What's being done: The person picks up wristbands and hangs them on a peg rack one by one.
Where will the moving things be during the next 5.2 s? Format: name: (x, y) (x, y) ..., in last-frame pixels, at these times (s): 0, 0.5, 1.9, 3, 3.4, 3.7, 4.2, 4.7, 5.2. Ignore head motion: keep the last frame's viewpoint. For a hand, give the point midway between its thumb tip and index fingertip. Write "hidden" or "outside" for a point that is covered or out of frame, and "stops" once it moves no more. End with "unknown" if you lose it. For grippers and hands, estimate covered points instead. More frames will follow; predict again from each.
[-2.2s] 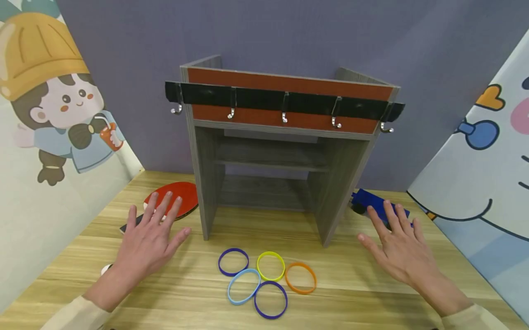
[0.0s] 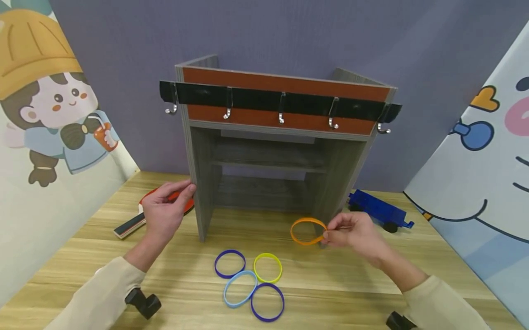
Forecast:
orange wristband: (308, 231) (289, 192) (182, 126) (185, 130) stops
right hand: (329, 238) (311, 204) (208, 141) (217, 152) (252, 194) (278, 232) (285, 265) (280, 266) (280, 266)

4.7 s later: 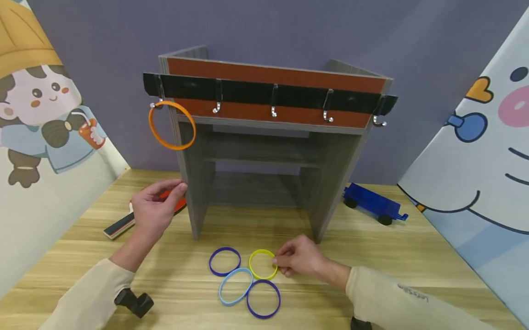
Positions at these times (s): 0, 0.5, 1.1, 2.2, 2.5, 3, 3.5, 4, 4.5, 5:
yellow wristband: (263, 265) (265, 264) (270, 262) (276, 228) (273, 212) (270, 181) (251, 152) (231, 120) (226, 122) (225, 130)
right hand: (275, 264) (275, 263) (284, 257) (295, 232) (293, 219) (291, 194) (275, 165) (255, 138) (249, 137) (243, 143)

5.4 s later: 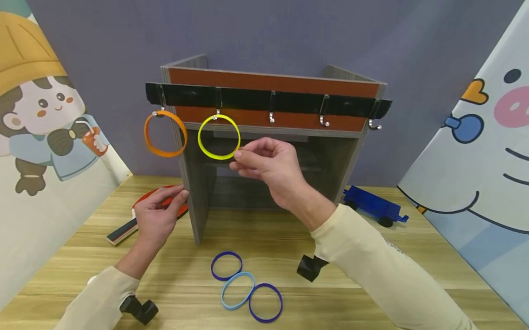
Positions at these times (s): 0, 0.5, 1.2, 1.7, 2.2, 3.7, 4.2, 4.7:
dark blue wristband: (265, 303) (265, 303) (265, 303) (265, 303) (265, 303) (266, 303) (269, 303) (278, 291)
right hand: (240, 152) (250, 177) (264, 233) (276, 256) (280, 273) (278, 298) (284, 297) (296, 285)

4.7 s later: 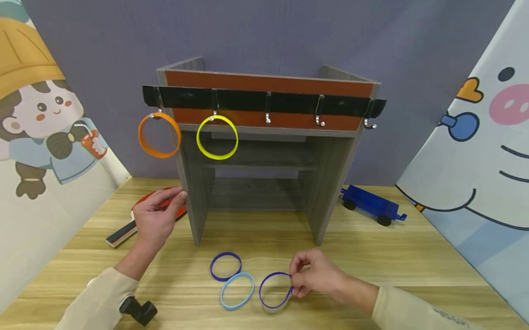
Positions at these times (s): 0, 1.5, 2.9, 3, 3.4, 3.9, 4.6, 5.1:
dark blue wristband: (276, 290) (280, 212) (273, 135) (274, 134) (274, 138) (267, 140) stops
right hand: (294, 284) (302, 216) (297, 153) (296, 153) (294, 154) (284, 158) (268, 247) (266, 282)

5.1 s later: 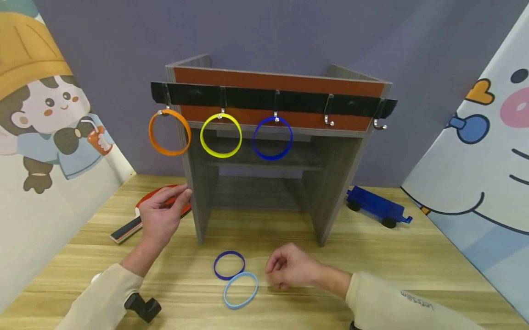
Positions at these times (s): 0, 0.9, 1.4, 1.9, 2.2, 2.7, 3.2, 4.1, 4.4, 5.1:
light blue wristband: (241, 290) (241, 289) (246, 296) (250, 298) (252, 298) (258, 288) (276, 274) (304, 198) (317, 180) (339, 134)
right hand: (270, 282) (258, 287) (257, 287) (258, 287) (259, 284) (274, 279) (293, 266) (330, 205) (343, 186) (364, 148)

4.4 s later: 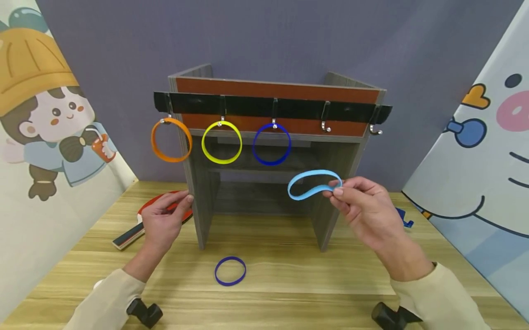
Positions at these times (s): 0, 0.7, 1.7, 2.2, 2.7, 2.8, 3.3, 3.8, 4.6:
light blue wristband: (315, 184) (336, 139) (321, 145) stops
right hand: (341, 190) (360, 153) (337, 162) (307, 188) (264, 264) (260, 269) (248, 275) stops

